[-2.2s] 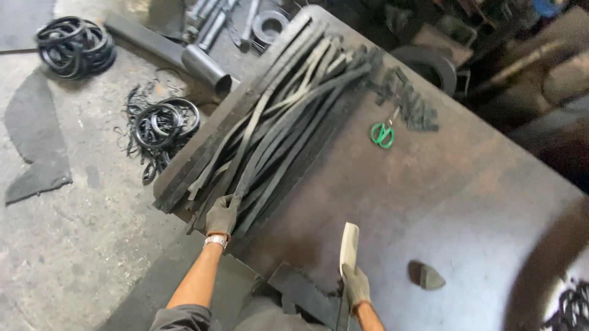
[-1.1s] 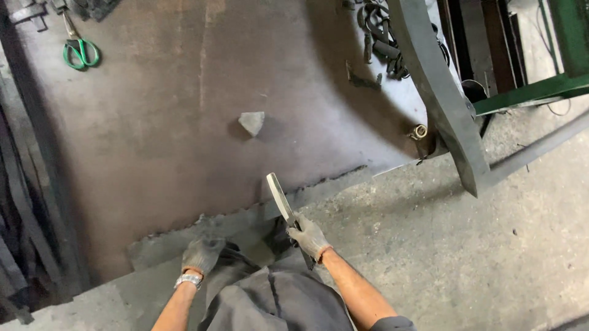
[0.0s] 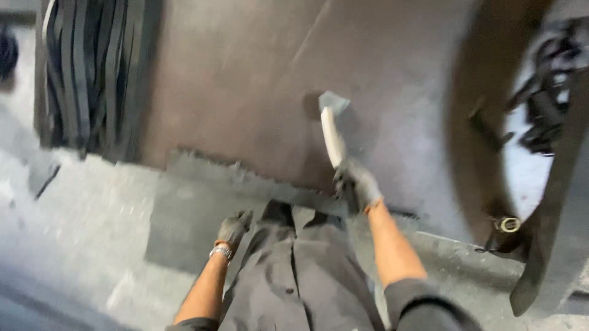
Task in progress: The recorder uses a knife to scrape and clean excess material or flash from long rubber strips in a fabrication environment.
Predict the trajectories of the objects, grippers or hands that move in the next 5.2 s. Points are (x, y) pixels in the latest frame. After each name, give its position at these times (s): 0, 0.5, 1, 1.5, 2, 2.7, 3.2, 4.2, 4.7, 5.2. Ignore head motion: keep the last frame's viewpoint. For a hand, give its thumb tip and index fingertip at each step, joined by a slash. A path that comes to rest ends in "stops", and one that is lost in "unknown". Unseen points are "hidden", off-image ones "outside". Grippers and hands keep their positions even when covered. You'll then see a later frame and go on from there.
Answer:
long knife with black handle: (337, 154) (331, 100) (334, 137) (319, 112) (330, 151) (342, 153) (354, 185) (343, 198) (382, 218) (355, 171)
wide rubber strip with ragged edge: (285, 193) (285, 193) (285, 193) (285, 193) (285, 193) (285, 193) (285, 166) (279, 169) (235, 161) (218, 151)
left hand: (248, 216)/(245, 230) (247, 234)/(249, 240) (251, 229)/(251, 235) (238, 244)/(241, 246) (244, 235)/(242, 249) (239, 210)/(243, 211) (259, 170)/(259, 172) (269, 171)/(273, 177) (310, 182)/(311, 189) (288, 183)/(290, 180)
right hand: (347, 167)/(339, 169) (336, 122)/(338, 111) (346, 144)/(339, 139) (323, 133)/(322, 116) (342, 160)/(339, 152) (345, 170)/(345, 156) (350, 202)/(355, 201) (338, 211)/(342, 213) (366, 218)/(362, 223) (350, 186)/(357, 193)

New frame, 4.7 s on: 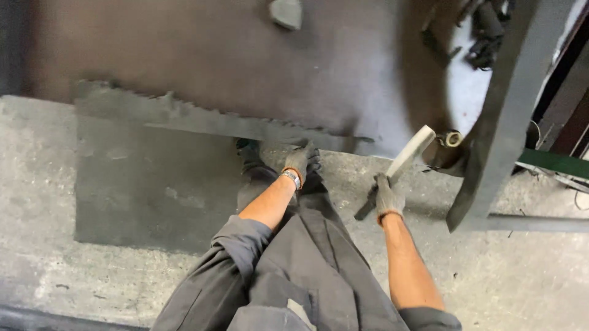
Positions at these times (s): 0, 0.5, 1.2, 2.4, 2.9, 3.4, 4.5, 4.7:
long knife with black handle: (398, 169) (363, 126) (376, 130) (360, 122) (380, 124) (394, 150) (343, 112) (340, 114)
wide rubber strip with ragged edge: (225, 124) (213, 110) (216, 111) (213, 108) (207, 109) (221, 125) (264, 126) (253, 127)
left hand: (310, 143)/(309, 150) (290, 143)/(290, 142) (308, 140)/(304, 145) (313, 142)/(312, 146) (286, 138)/(294, 142) (282, 144)/(281, 140) (267, 126)/(270, 132) (217, 121)/(225, 125)
right hand: (381, 171)/(375, 177) (359, 142)/(364, 149) (366, 138)/(362, 139) (354, 136)/(356, 140) (368, 140)/(365, 143) (380, 161)/(377, 158) (335, 131)/(337, 128) (331, 129)/(332, 126)

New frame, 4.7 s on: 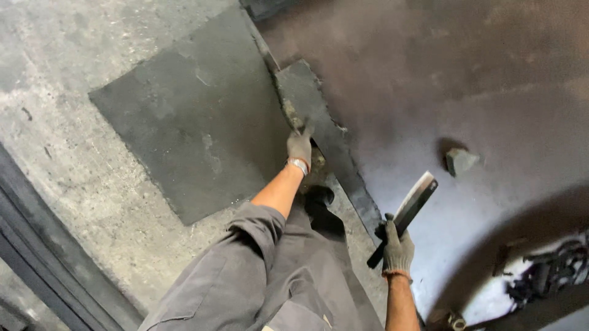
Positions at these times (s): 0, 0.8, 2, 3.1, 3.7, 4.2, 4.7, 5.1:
long knife with black handle: (405, 216) (385, 177) (386, 233) (389, 257) (384, 255) (331, 203) (227, 99) (208, 68)
wide rubber strip with ragged edge: (339, 161) (318, 160) (322, 147) (294, 101) (293, 116) (302, 137) (275, 165) (266, 149)
left hand: (309, 122)/(305, 126) (277, 101)/(273, 109) (337, 186)/(331, 187) (343, 196)/(338, 194) (342, 199)/(339, 203) (276, 145)/(280, 151) (222, 76)/(233, 86) (223, 70)/(232, 82)
right hand: (390, 220)/(388, 215) (372, 187)/(370, 183) (374, 234)/(371, 230) (376, 257)/(373, 252) (373, 254)/(369, 249) (326, 208)/(330, 207) (226, 109)/(237, 112) (208, 81)/(217, 80)

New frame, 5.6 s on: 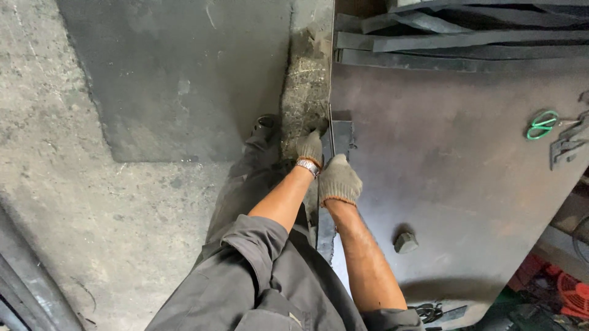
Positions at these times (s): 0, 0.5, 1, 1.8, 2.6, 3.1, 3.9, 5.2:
long knife with black handle: (332, 147) (332, 138) (329, 158) (337, 143) (330, 131) (335, 142) (333, 168) (336, 180)
wide rubber strip with ragged edge: (327, 225) (325, 222) (320, 212) (324, 200) (331, 173) (338, 152) (350, 123) (356, 118)
left hand: (323, 122)/(319, 128) (318, 125)/(319, 131) (309, 122)/(314, 123) (329, 124)/(329, 123) (309, 117)/(311, 122) (326, 135)/(329, 137) (311, 126)/(313, 128) (315, 135)/(319, 131)
right hand: (326, 166)/(335, 168) (331, 160)/(336, 159) (330, 169)/(335, 173) (333, 160)/(339, 160) (333, 158)/(339, 160) (333, 162)/(341, 163) (334, 187)/(339, 190) (335, 191)/(340, 193)

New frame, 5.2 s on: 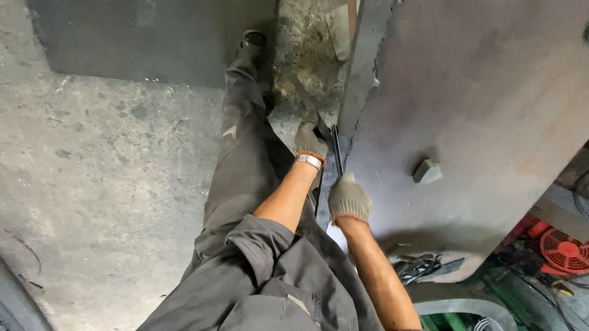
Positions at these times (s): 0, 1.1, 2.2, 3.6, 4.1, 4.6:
long knife with black handle: (339, 165) (342, 171) (351, 178) (359, 169) (360, 164) (355, 161)
wide rubber strip with ragged edge: (354, 97) (359, 84) (371, 91) (365, 112) (355, 116) (344, 121)
left hand: (312, 117)/(315, 113) (321, 125)/(323, 120) (333, 131)/(335, 126) (346, 161)/(341, 160) (342, 198)/(335, 194) (335, 195)/(315, 197)
right hand: (338, 178)/(344, 179) (344, 187)/(349, 187) (352, 188)/(357, 194) (360, 188)/(367, 192) (361, 185)/(366, 186) (355, 183)/(361, 178)

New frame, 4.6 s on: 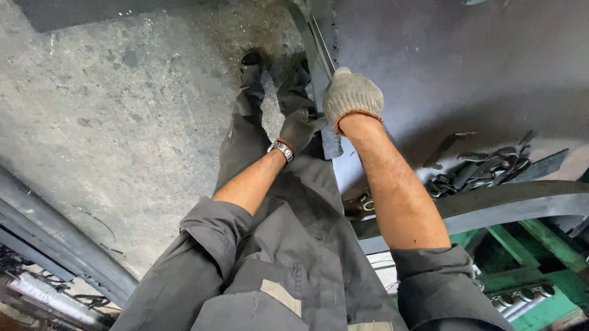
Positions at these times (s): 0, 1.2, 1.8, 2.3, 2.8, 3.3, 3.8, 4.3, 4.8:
long knife with black handle: (329, 63) (325, 62) (329, 58) (331, 80) (328, 69) (333, 84) (342, 103) (338, 73) (337, 75)
wide rubber strip with ragged edge: (323, 23) (323, 15) outside outside outside outside outside outside outside
left hand: (327, 120)/(306, 125) (324, 119)/(319, 119) (319, 45)/(320, 47) (318, 55)/(318, 49) (313, 47)/(314, 42) (327, 57)/(330, 53) (326, 68)/(327, 56) (333, 64)/(331, 58) (322, 57)/(330, 54)
right hand: (332, 90)/(342, 85) (332, 89)/(338, 87) (327, 86)/(339, 80) (332, 101)/(341, 104) (326, 96)/(340, 98) (331, 100)/(343, 103) (341, 116)/(348, 120) (333, 98)/(346, 97) (336, 108)/(342, 108)

